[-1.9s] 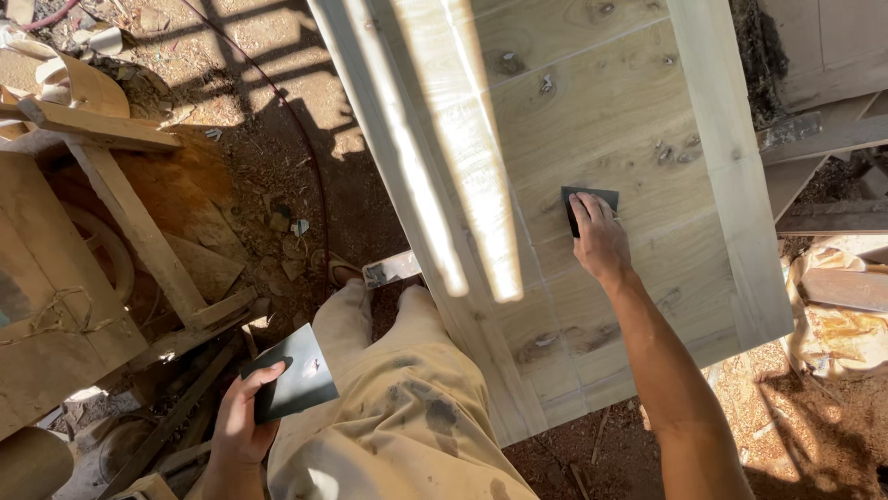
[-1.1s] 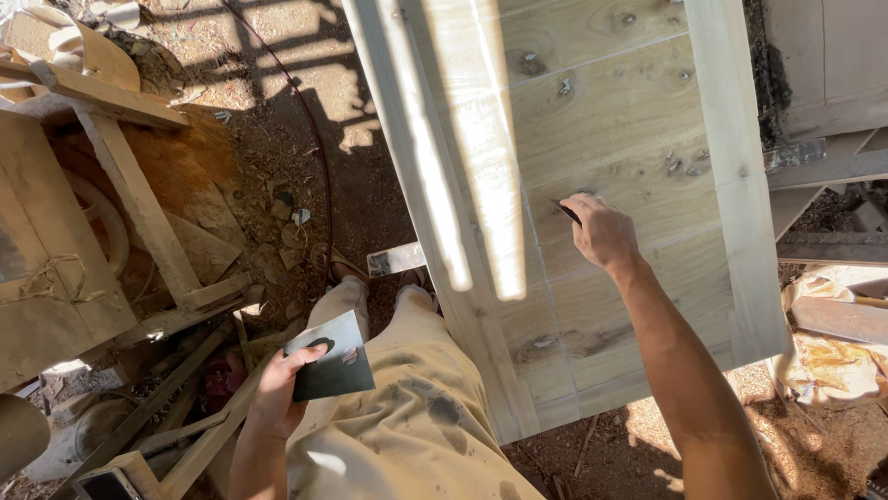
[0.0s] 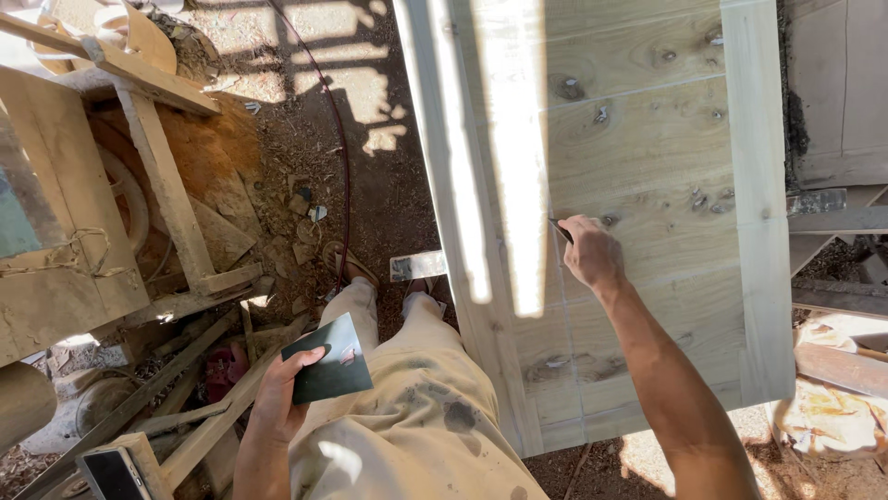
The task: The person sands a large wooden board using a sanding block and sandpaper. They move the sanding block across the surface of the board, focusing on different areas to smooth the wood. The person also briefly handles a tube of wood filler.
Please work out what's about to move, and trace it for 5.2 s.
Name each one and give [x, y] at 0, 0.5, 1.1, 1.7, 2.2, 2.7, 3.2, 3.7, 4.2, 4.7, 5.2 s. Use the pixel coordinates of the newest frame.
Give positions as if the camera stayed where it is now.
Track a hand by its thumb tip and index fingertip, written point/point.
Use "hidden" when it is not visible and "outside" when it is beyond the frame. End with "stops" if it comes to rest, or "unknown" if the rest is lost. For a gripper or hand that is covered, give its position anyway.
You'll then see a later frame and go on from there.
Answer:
metal scraper plate with a dab of pink filler: [327, 361] [317, 364] [315, 355] [303, 356] [299, 357] [309, 355] [325, 295] [293, 184] [314, 168] [349, 153] [376, 228]
plain dark scraper blade: [562, 231] [572, 220] [563, 227] [565, 234] [565, 240] [569, 227] [511, 250] [483, 255] [501, 255] [502, 265] [552, 363]
left hand: [317, 348]/[333, 344] [303, 356]/[308, 349] [300, 347]/[305, 345] [288, 347]/[294, 344] [285, 344]/[291, 342] [299, 339]/[305, 335] [313, 284]/[320, 279] [286, 165]/[295, 171] [309, 141]/[315, 150] [352, 136]/[363, 147] [377, 213]/[386, 215]
right hand: [566, 231]/[559, 216] [585, 228]/[572, 219] [573, 235]/[568, 221] [570, 242]/[565, 225] [570, 246]/[568, 226] [580, 233]/[572, 218] [502, 265]/[504, 246] [467, 258]/[492, 237] [489, 251]/[501, 262] [497, 272]/[503, 260] [534, 365]/[557, 353]

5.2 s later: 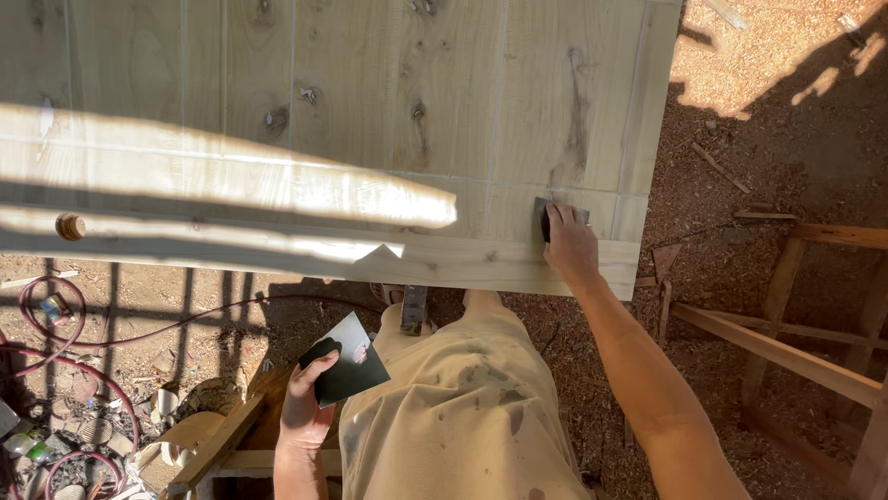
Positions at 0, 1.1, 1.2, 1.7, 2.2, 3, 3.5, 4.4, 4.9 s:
metal scraper plate with a dab of pink filler: [344, 361] [445, 365] [445, 364] [446, 354] [420, 256] [420, 227] [421, 250] [567, 471] [587, 285]
plain dark scraper blade: [558, 218] [644, 203] [645, 190] [604, 211] [604, 206] [606, 210] [681, 158] [644, 188] [586, 162]
left hand: [330, 357]/[337, 347] [433, 356]/[437, 347] [431, 361]/[434, 350] [431, 350]/[435, 342] [409, 245]/[417, 244] [410, 213]/[417, 216] [412, 237]/[416, 239] [552, 481]/[545, 460] [553, 281]/[556, 271]
right hand: [552, 237]/[550, 208] [658, 206]/[643, 196] [657, 203]/[647, 192] [624, 209]/[618, 203] [632, 193]/[621, 192] [626, 206]/[623, 207] [683, 160]/[690, 152] [670, 181]/[653, 184] [591, 156]/[567, 151]

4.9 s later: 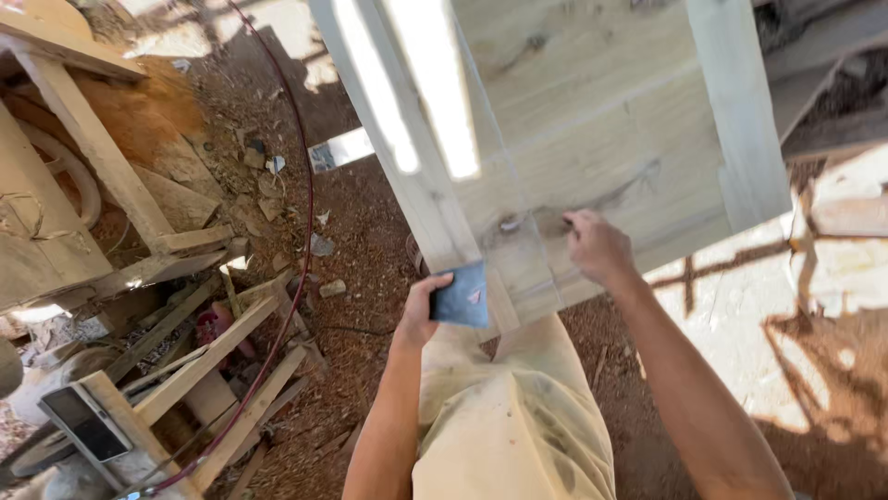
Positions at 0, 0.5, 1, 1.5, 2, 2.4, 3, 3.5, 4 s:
metal scraper plate with a dab of pink filler: [459, 294] [386, 400] [335, 353] [329, 335] [319, 334] [321, 322] stops
plain dark scraper blade: [569, 222] [550, 209] [551, 238] [536, 216] [525, 219] [535, 218] [529, 229] [534, 219] [544, 229]
left hand: [445, 262]/[456, 262] [368, 394]/[377, 390] [314, 341]/[326, 338] [312, 320]/[324, 323] [302, 320]/[315, 324] [304, 305]/[316, 310] stops
right hand: [577, 221]/[570, 201] [555, 225]/[545, 213] [554, 231]/[547, 221] [533, 221]/[538, 214] [523, 228]/[530, 216] [537, 218]/[538, 213] [522, 242]/[525, 225] [535, 233]/[531, 221] [549, 231]/[550, 220]

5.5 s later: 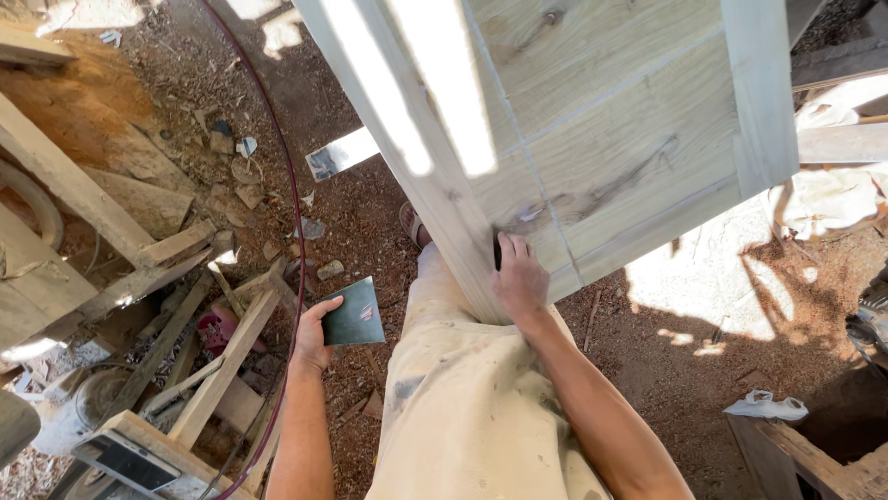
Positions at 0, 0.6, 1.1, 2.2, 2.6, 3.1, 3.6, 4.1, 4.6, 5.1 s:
metal scraper plate with a dab of pink filler: [351, 314] [359, 324] [411, 303] [500, 314] [764, 345] outside [793, 226] outside [870, 355] outside
plain dark scraper blade: [499, 250] [515, 230] [487, 260] [600, 327] [834, 375] outside outside outside [818, 170] [739, 171]
left hand: [335, 296]/[345, 299] [341, 309]/[353, 310] [392, 298]/[403, 292] [489, 313]/[490, 285] [770, 346]/[754, 310] outside [797, 226]/[764, 212] outside outside/[864, 314] outside
right hand: [500, 267]/[509, 235] [512, 240]/[516, 218] [505, 264]/[484, 246] [590, 332]/[579, 313] [822, 375]/[835, 365] outside outside outside [845, 159]/[804, 182] [748, 177]/[737, 162]

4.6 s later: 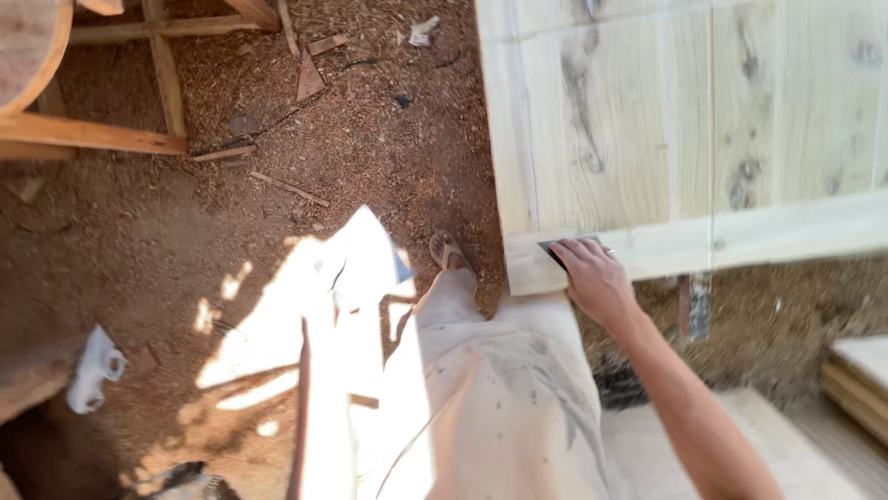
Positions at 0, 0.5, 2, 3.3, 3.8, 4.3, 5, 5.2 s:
metal scraper plate with a dab of pink filler: [366, 261] [381, 347] [412, 316] [414, 336] [416, 330] [411, 338] [413, 348] [416, 346]
plain dark scraper blade: [566, 251] [550, 221] [624, 241] [585, 206] [582, 214] [597, 185] [590, 158] [578, 160]
left hand: [400, 274]/[414, 268] [352, 348]/[361, 341] [391, 309]/[399, 303] [395, 363]/[379, 335] [390, 326]/[393, 320] [391, 334]/[392, 323] [387, 343]/[392, 332] [389, 343]/[395, 332]
right hand: [570, 273]/[555, 242] [547, 225]/[556, 225] [630, 244]/[619, 232] [590, 215]/[579, 202] [589, 216]/[588, 204] [589, 194]/[585, 187] [593, 161]/[589, 151] [588, 163]/[574, 157]

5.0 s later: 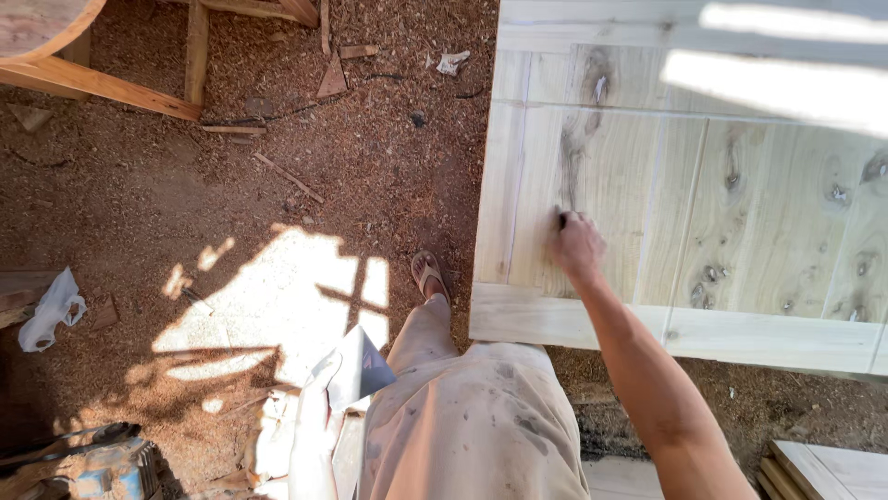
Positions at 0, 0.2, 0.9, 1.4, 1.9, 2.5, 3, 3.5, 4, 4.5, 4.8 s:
metal scraper plate with a dab of pink filler: [355, 368] [358, 367] [372, 369] [373, 379] [364, 360] [503, 337] [602, 448] outside [687, 459] [448, 483] outside
plain dark scraper blade: [562, 219] [550, 219] [553, 240] [545, 218] [541, 272] [537, 436] [658, 496] outside outside [620, 344] [607, 341]
left hand: [330, 360]/[338, 349] [332, 359]/[342, 349] [348, 370]/[360, 353] [350, 369]/[361, 354] [341, 354]/[350, 337] [504, 335]/[518, 308] [596, 444]/[609, 409] outside [695, 451]/[694, 430] [430, 493]/[426, 471] outside
right hand: [564, 223]/[563, 212] [559, 225]/[548, 215] [551, 250]/[551, 244] [550, 223]/[543, 211] [554, 288]/[542, 262] [532, 447]/[520, 432] outside/[651, 489] outside outside [632, 369]/[607, 345] [610, 354]/[593, 334]

